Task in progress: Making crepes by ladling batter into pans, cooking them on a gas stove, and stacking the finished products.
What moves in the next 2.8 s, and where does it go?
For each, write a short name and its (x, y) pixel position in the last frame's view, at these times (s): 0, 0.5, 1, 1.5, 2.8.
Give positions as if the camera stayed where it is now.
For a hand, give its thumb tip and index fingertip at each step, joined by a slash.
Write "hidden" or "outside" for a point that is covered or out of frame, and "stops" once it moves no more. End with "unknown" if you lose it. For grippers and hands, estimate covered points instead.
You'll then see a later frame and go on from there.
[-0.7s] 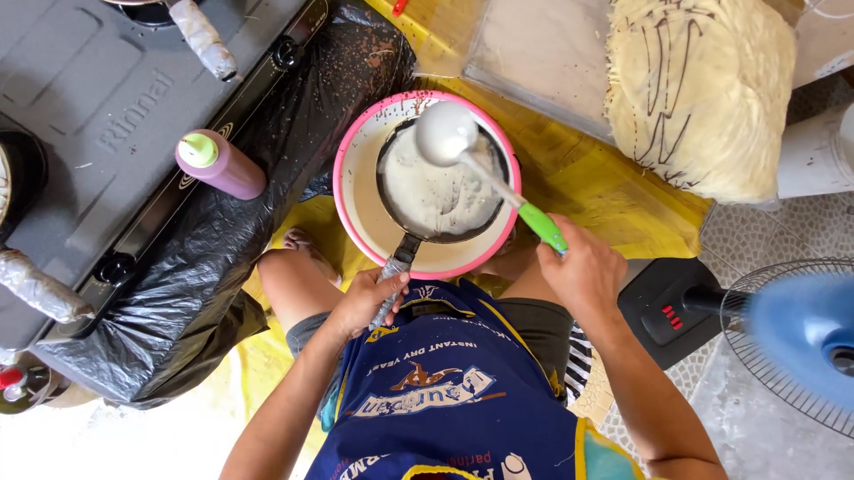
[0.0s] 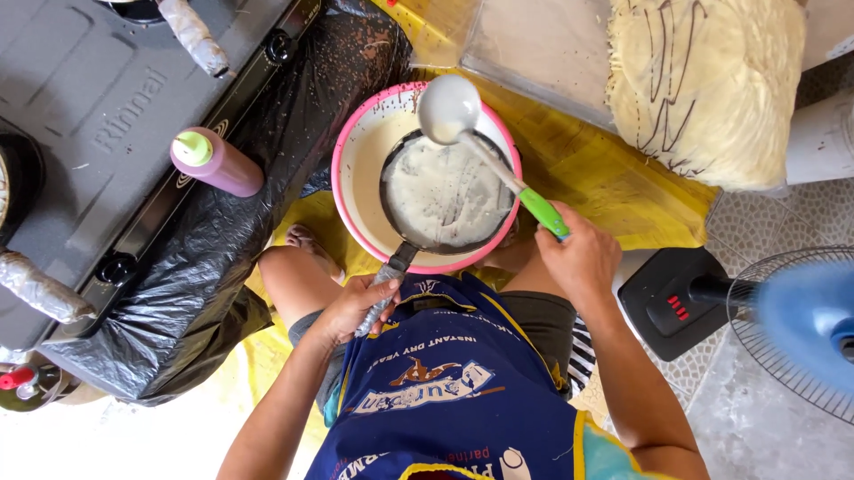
small black crepe pan with wrapped handle: (447, 193) (412, 179) (421, 176) (421, 176) outside
metal ladle with green handle: (488, 159) (504, 165) (479, 235) (477, 247) (480, 224)
black crepe pan with thick foil-wrapped handle: (168, 7) (168, 7) (168, 7) (168, 7) outside
left hand: (399, 280)/(396, 299) (377, 271)/(358, 283) (359, 261)/(336, 272) (357, 256)/(351, 262) (201, 15)/(227, 39)
right hand: (541, 231)/(549, 209) (548, 236)/(557, 217) (513, 264)/(506, 250) (490, 260)/(494, 250) (545, 101)/(516, 99)

